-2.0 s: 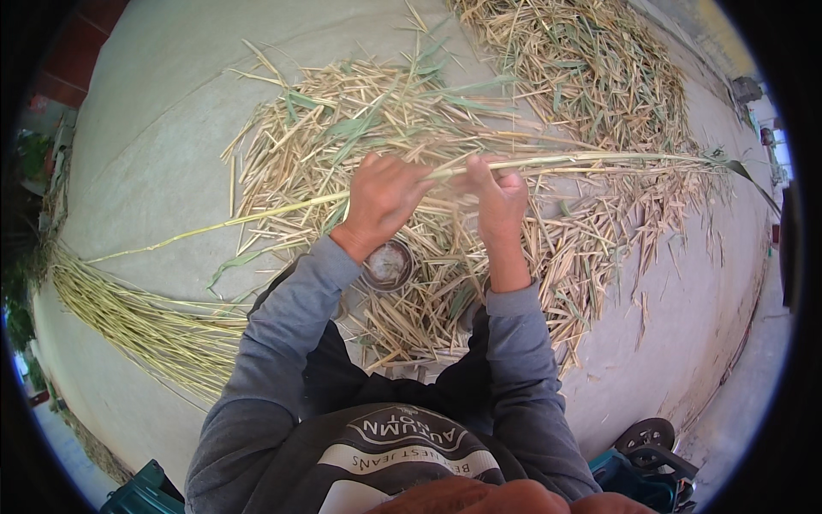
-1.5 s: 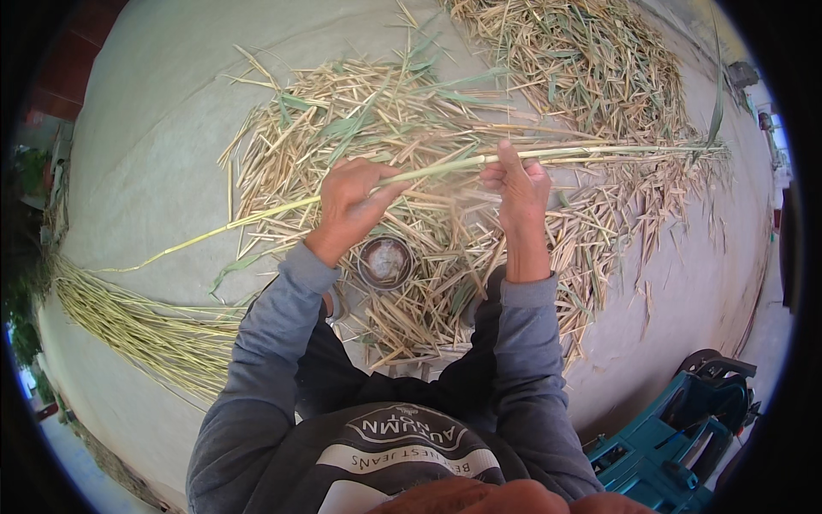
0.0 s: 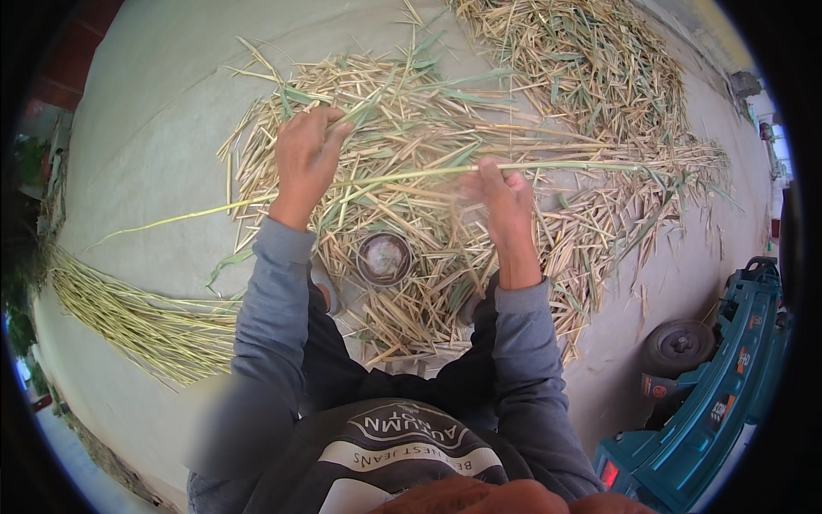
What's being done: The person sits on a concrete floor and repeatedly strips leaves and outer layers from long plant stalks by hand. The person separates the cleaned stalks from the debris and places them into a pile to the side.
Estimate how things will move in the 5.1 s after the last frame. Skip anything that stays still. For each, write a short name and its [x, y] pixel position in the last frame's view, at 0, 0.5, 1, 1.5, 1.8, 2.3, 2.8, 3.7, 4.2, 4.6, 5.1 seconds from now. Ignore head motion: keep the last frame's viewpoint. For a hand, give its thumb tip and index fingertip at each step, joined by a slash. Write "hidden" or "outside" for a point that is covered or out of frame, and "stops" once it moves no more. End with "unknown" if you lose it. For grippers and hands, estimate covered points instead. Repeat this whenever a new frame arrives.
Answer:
thin yellow-green reed stalk: [411, 175] [427, 166] [439, 165] [426, 185] [397, 175] [415, 174] [399, 176] [415, 175] [398, 180] [410, 180] [381, 184]
long green reed leaf: hidden [693, 255] [634, 283] [695, 261] [674, 167] [656, 220] [548, 270] [565, 270] [510, 258] [499, 224] hidden
left hand: [354, 127]/[341, 115] [375, 177]/[366, 173] [410, 175]/[409, 164] [408, 197]/[405, 181] [322, 130]/[321, 134] [410, 185]/[401, 171] [394, 190]/[384, 180] [420, 183]/[414, 165] [391, 191]/[382, 183] [404, 157]/[400, 155] [362, 157]/[358, 150]
right hand: [481, 158]/[472, 162] [505, 150]/[500, 151] [462, 152]/[442, 158] [496, 165]/[478, 176] [493, 159]/[479, 172] [461, 158]/[449, 171] [484, 162]/[475, 161] [461, 163]/[454, 162] [483, 160]/[476, 158] [483, 161]/[470, 166] [463, 164]/[455, 162]

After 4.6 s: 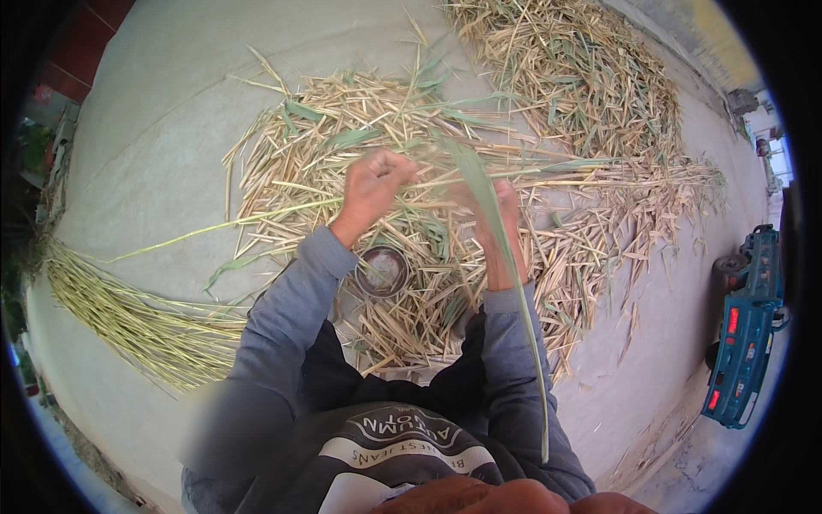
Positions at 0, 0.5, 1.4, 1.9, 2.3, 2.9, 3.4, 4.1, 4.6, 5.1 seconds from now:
thin yellow-green reed stalk: [414, 186] [386, 190] [389, 187] [363, 184] [344, 178] [356, 186] [377, 186] [367, 192] [308, 207] [259, 223]
left hand: [410, 163]/[406, 163] [370, 165]/[366, 159] [421, 176]/[418, 179] [341, 138]/[328, 130] [398, 185]/[393, 179] [429, 187]/[419, 182] [429, 183]/[421, 177] [434, 191]/[425, 187] [442, 200]/[428, 195] [436, 216]/[417, 207]
right hand: [480, 170]/[467, 175] [462, 173]/[455, 173] [475, 179]/[470, 177] [487, 177]/[481, 171] [497, 170]/[489, 161] [471, 175]/[462, 170] [473, 167]/[462, 181] [457, 185]/[446, 193] [476, 194]/[467, 200] [485, 200]/[478, 187]

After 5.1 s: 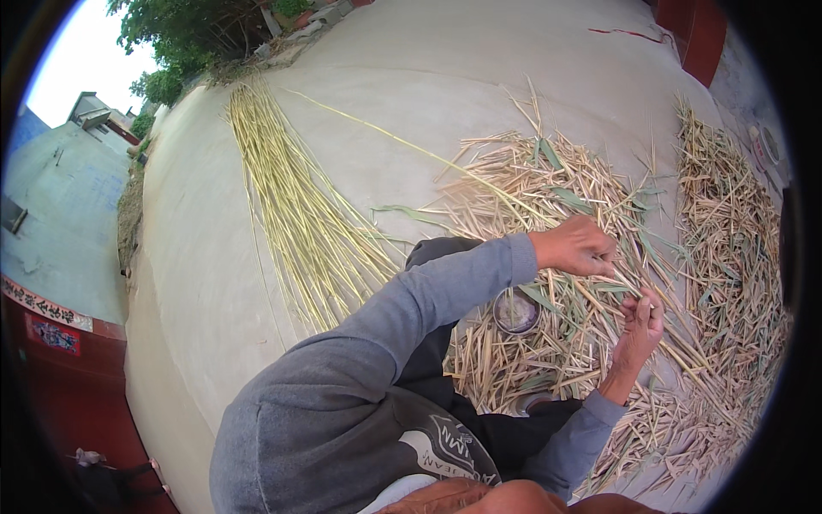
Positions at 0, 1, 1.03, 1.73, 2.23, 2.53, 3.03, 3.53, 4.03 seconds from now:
thin yellow-green reed stalk: [495, 190] [505, 233] [508, 235] [513, 250] [503, 266] [505, 249] [501, 242] [369, 182] [320, 229]
left hand: [607, 278]/[599, 264] [598, 297]/[591, 290] [598, 297]/[589, 291] [600, 305]/[602, 298] [592, 303]/[593, 298] [597, 274]/[594, 272] [586, 255]/[586, 238] [428, 226]/[433, 223] [349, 333]/[361, 322]
right hand: [638, 296]/[638, 287] [631, 301]/[620, 301] [632, 301]/[620, 301] [633, 295]/[612, 305] [620, 299]/[600, 307] [617, 304]/[608, 291] [618, 295]/[612, 292] [608, 301]/[608, 298] [579, 322]/[585, 325]

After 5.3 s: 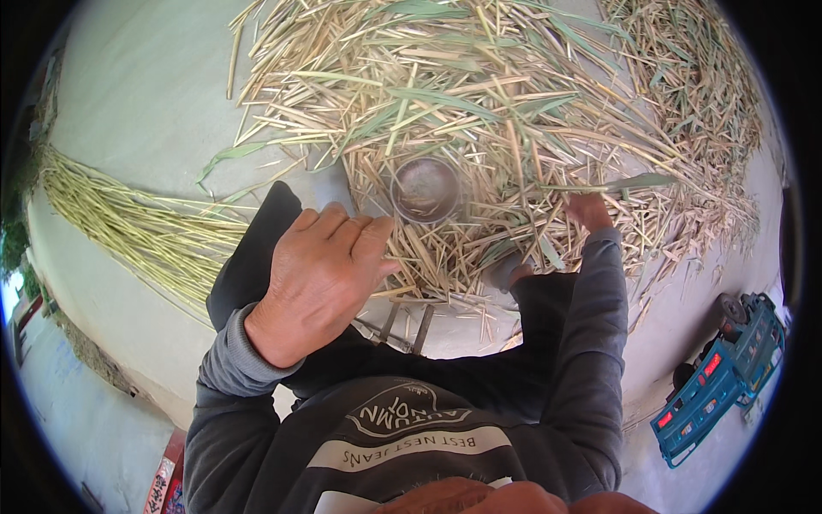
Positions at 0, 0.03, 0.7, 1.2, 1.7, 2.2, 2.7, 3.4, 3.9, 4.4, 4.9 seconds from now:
thick tan-sheathed reed stalk: hidden hidden [669, 154] [647, 146] [710, 158] hidden hidden [719, 356] [724, 457] [702, 287] [702, 299]
left hand: [381, 272]/[380, 222] [382, 272]/[381, 223] [391, 289]/[402, 241] [405, 287]/[415, 240] [401, 267]/[411, 229] [601, 216]/[608, 183] [558, 193]/[494, 171] [558, 184]/[565, 151] [554, 175]/[536, 149] [521, 161]/[495, 133] [553, 193]/[496, 163]
right hand: [562, 203]/[568, 195] [568, 212]/[574, 205] [419, 199]/[421, 199] [545, 126]/[548, 131] [663, 125]/[662, 120] [623, 151]/[615, 158] [654, 191]/[654, 170] [650, 167]/[627, 164] [580, 188]/[566, 198] [682, 199]/[671, 190] [685, 182]/[675, 179]

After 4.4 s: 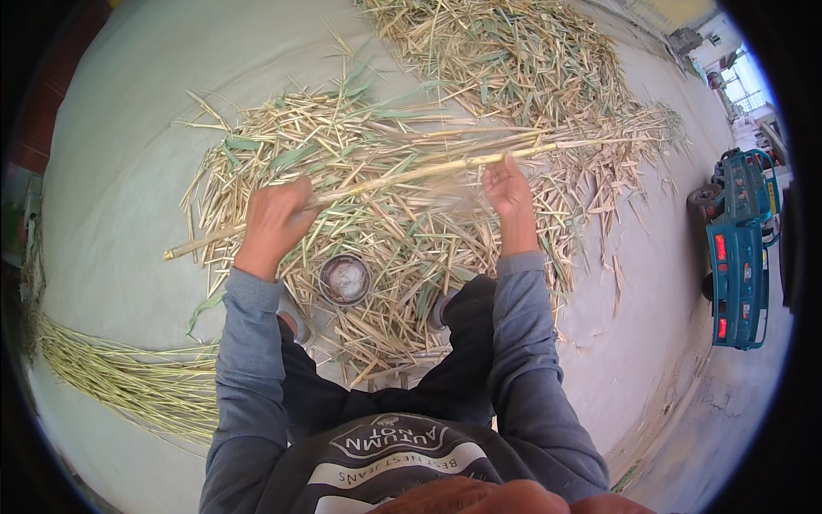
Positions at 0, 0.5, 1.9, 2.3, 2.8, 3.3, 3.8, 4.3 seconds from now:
thick tan-sheathed reed stalk: [424, 172] [400, 175] [367, 182] [379, 184] [366, 173] [370, 165] [392, 173] [376, 178]
left hand: [325, 207]/[302, 201] [330, 207]/[298, 211] [351, 205]/[333, 198] [348, 206]/[324, 205] [320, 200]/[298, 218] [347, 187]/[331, 195] [311, 214]/[291, 213] [366, 199]/[337, 202]
right hand: [509, 153]/[499, 156] [491, 141]/[485, 146] [436, 157]/[429, 168] [469, 151]/[458, 163] [443, 155]/[431, 160] [476, 155]/[462, 157] [508, 142]/[496, 142] [405, 165]/[396, 173]

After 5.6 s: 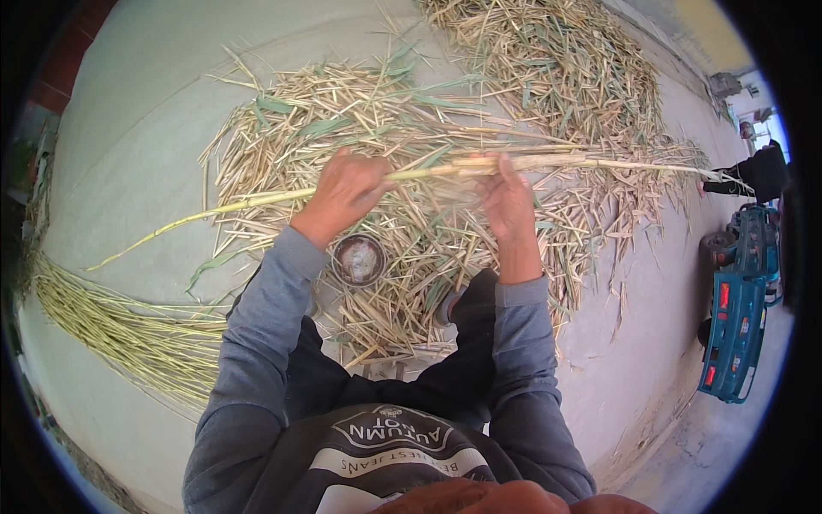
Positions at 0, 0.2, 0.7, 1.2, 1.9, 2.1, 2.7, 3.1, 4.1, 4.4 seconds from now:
thick tan-sheathed reed stalk: [417, 173] [431, 169] [448, 175] [451, 169] [449, 164] [460, 165] [506, 165] [510, 166] [400, 163] [434, 161]
left hand: [395, 187]/[382, 179] [385, 184]/[373, 178] [396, 193]/[387, 184] [405, 185]/[392, 176] [399, 172]/[393, 164] [380, 170]/[369, 169] [383, 181]/[377, 172] [386, 174]/[382, 176] [308, 105]/[285, 99] [435, 173]/[426, 159]
right hand: [506, 160]/[489, 159] [578, 174]/[559, 165] [486, 158]/[481, 162] [485, 153]/[469, 157] [466, 165]/[448, 176] [493, 175]/[492, 184] [517, 156]/[517, 155] [542, 148]/[528, 147] [506, 148]/[494, 151] [468, 146]/[457, 150]

